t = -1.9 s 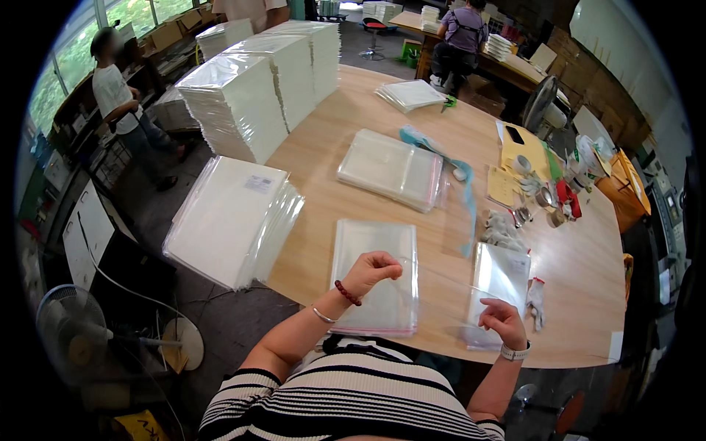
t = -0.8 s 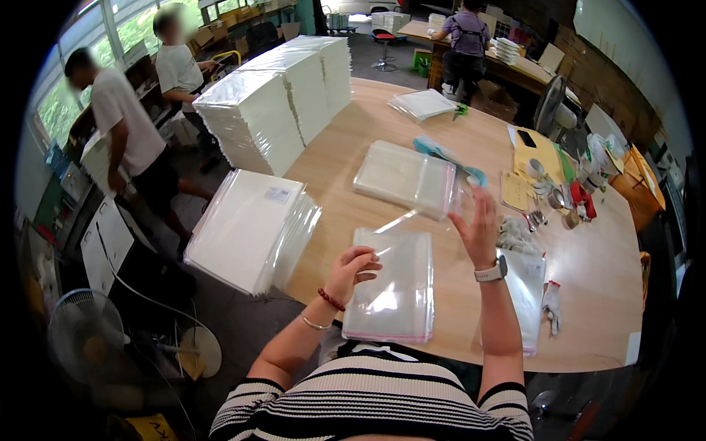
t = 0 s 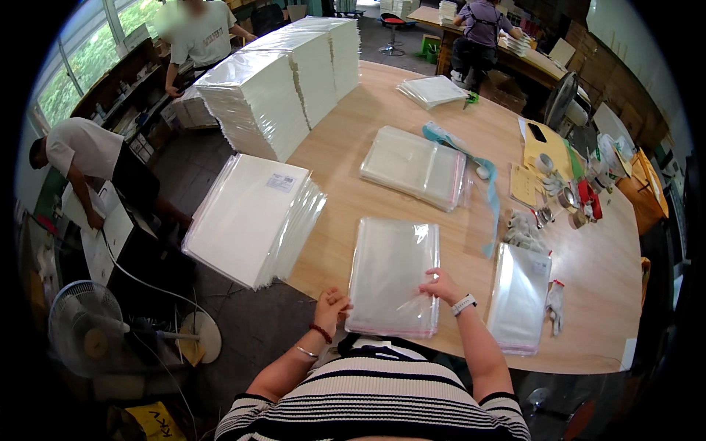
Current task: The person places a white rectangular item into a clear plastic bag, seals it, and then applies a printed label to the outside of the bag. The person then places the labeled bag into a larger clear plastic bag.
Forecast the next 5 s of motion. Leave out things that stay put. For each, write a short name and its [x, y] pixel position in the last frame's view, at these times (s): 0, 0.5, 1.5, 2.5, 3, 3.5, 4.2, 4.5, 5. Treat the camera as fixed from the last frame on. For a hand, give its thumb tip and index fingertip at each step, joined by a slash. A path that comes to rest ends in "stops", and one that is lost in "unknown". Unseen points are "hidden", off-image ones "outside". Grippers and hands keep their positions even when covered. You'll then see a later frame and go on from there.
left hand: [346, 299]/[338, 290] [354, 303]/[348, 287] [375, 286]/[363, 264] [371, 270]/[362, 252] [371, 250]/[368, 236] [364, 277]/[364, 256] [360, 294]/[362, 273] [356, 312]/[360, 291] [356, 308]/[360, 289]
right hand: [421, 285]/[426, 274] [430, 282]/[445, 268] [435, 287]/[442, 276] [417, 224]/[415, 223] [445, 246]/[444, 238] [448, 234]/[444, 228] [446, 297]/[443, 294] [432, 323]/[431, 324] [423, 319]/[430, 319]

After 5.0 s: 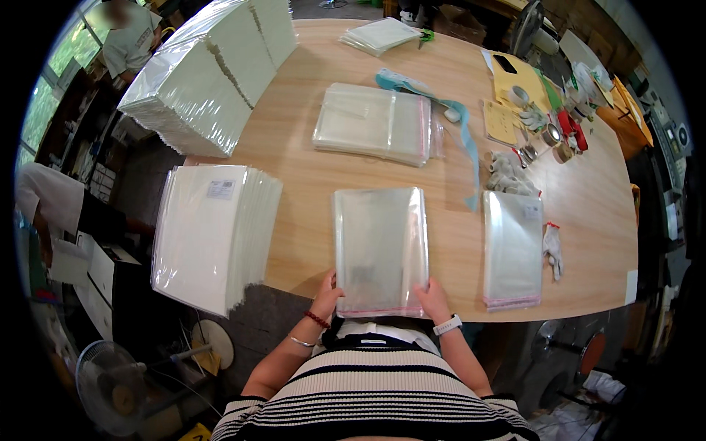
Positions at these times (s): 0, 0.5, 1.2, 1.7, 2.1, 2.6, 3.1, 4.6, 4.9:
stack of clear plastic bags: [381, 254] [387, 266] [389, 260] [394, 236] stops
blue strip of printed labels: [456, 106] [456, 106] [456, 106] [456, 106] [458, 108] [435, 131] [427, 130] [378, 141] [359, 144]
white printed label: hidden hidden hidden hidden hidden hidden hidden [382, 245] [411, 238]
left hand: [343, 292]/[343, 269] [341, 307]/[341, 286] [341, 315]/[341, 310] [337, 317]/[338, 314] [357, 273]/[356, 275] [413, 213]/[414, 214] [429, 235]/[424, 221] [372, 237]/[374, 242] [361, 239]/[364, 247]
right hand: [416, 287]/[424, 284] [418, 308]/[420, 300] [413, 325]/[412, 323] [426, 328]/[422, 330] [472, 189]/[480, 179] [444, 207]/[442, 209] [422, 195]/[431, 185] [399, 251]/[399, 245] [425, 233]/[424, 232]

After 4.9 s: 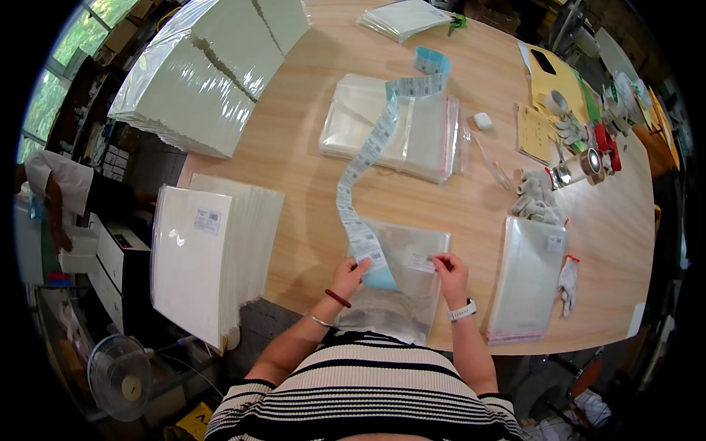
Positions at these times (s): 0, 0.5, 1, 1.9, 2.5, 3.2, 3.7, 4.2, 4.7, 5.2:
blue strip of printed labels: [373, 149] [374, 150] [375, 147] [386, 156] [389, 159] [375, 162] [376, 159] [359, 138] [361, 147] [357, 160]
white printed label: hidden hidden hidden hidden [391, 266] [424, 251] [423, 250] [420, 254] hidden hidden
white printed label: hidden hidden hidden hidden hidden hidden hidden hidden [393, 252] [383, 297]
left hand: [367, 259]/[369, 266] [370, 262]/[373, 267] [367, 264]/[371, 268] [381, 269]/[388, 266] [383, 261]/[388, 263] [374, 262]/[381, 264] [374, 260]/[381, 265] [335, 225]/[345, 221] [387, 256]/[394, 255] [350, 237]/[361, 238]
right hand: [436, 261]/[435, 259] [421, 251]/[427, 244] [432, 238]/[439, 236] [390, 313]/[392, 311] [405, 282]/[403, 275] [432, 247]/[437, 238] [438, 236]/[444, 235] [431, 261]/[437, 259] [412, 250]/[413, 242] [406, 299]/[404, 294]

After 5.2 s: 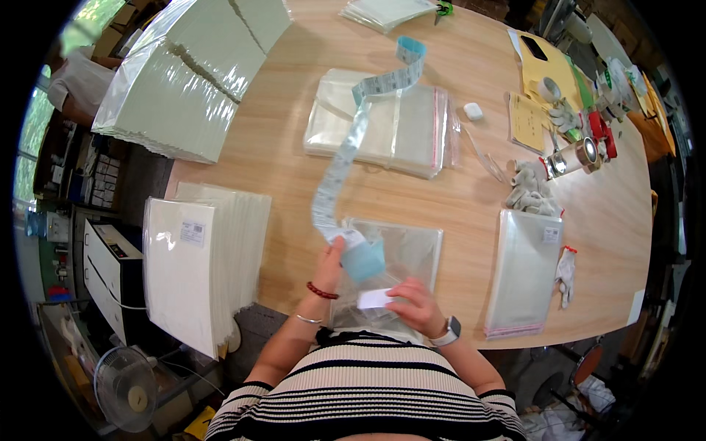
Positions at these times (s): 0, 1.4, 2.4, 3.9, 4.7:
blue strip of printed labels: [343, 158] [322, 149] [305, 154] [333, 165] [283, 165]
left hand: [339, 238]/[351, 238] [348, 240]/[356, 240] [314, 230]/[323, 232] [360, 251]/[367, 251] [293, 224]/[305, 224]
right hand: [399, 300]/[396, 295] [373, 320]/[377, 315] [437, 251]/[437, 248] [387, 287]/[385, 283] [440, 259]/[440, 256]

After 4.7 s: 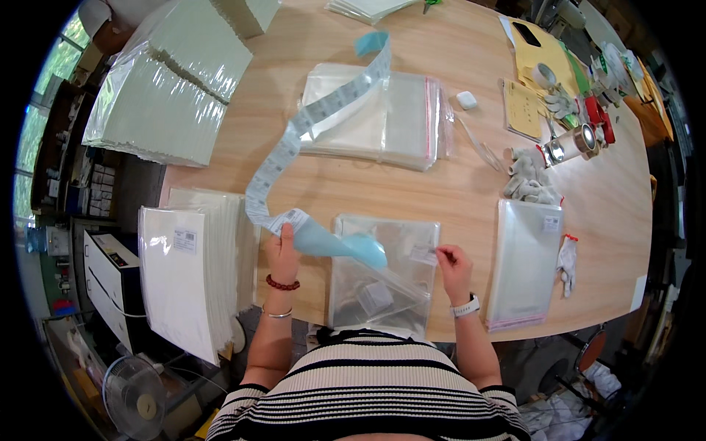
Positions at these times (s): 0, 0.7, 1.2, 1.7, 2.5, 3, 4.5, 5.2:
blue strip of printed labels: [274, 165] [261, 168] [263, 169] [300, 179] [269, 182] [268, 187] [330, 186] [261, 181]
white printed label: [424, 256] [412, 245] [396, 265] hidden hidden hidden hidden hidden
white printed label: hidden hidden hidden [374, 254] [421, 254] [413, 243] hidden hidden
white printed label: hidden hidden hidden hidden hidden hidden [362, 268] [413, 244]
left hand: [286, 225]/[299, 224] [298, 231]/[305, 224] [287, 227]/[293, 216] [370, 260]/[378, 255] [273, 230]/[280, 216] [345, 245]/[350, 242] [336, 239]/[346, 237] [286, 225]/[299, 227]
right hand: [439, 253]/[439, 250] [428, 231]/[434, 226] [396, 292]/[397, 287] [390, 260]/[387, 249] [436, 248]/[435, 244] [419, 245]/[424, 236] [384, 280]/[375, 272] [423, 244]/[427, 235]

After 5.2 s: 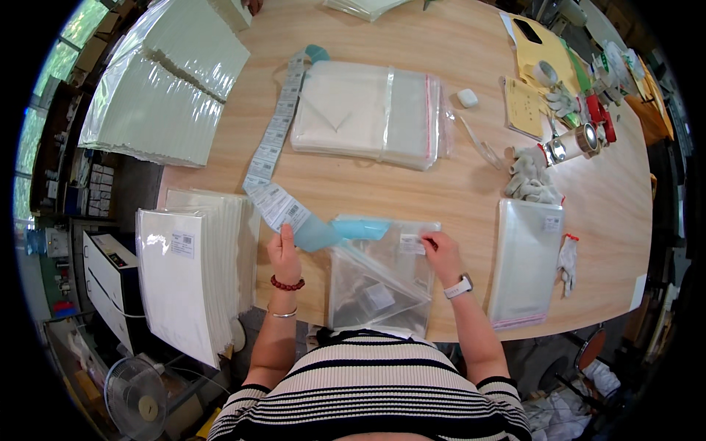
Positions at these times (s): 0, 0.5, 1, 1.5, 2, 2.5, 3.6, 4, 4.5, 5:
blue strip of printed labels: [258, 182] [262, 184] [283, 193] [318, 198] [279, 213] [282, 216] [335, 208] [330, 226] [299, 224] [303, 226]
white printed label: hidden hidden hidden [369, 255] [417, 257] [413, 242] hidden hidden hidden hidden
white printed label: hidden hidden hidden hidden hidden hidden [368, 255] [367, 259] [413, 258] [413, 243]
left hand: [285, 226]/[298, 228] [268, 219]/[282, 218] [326, 234]/[333, 233] [361, 252]/[371, 250] [288, 224]/[299, 225] [292, 229]/[303, 225] [368, 264]/[377, 256] [353, 251]/[365, 248] [294, 226]/[305, 221] [299, 228]/[310, 225]
right hand: [423, 244]/[427, 235] [431, 230]/[437, 229] [383, 310]/[383, 304] [386, 260]/[382, 247] [432, 253]/[431, 250] [424, 235]/[435, 225] [384, 259]/[383, 243] [380, 270]/[378, 258] [428, 257]/[427, 252] [424, 240]/[430, 230]

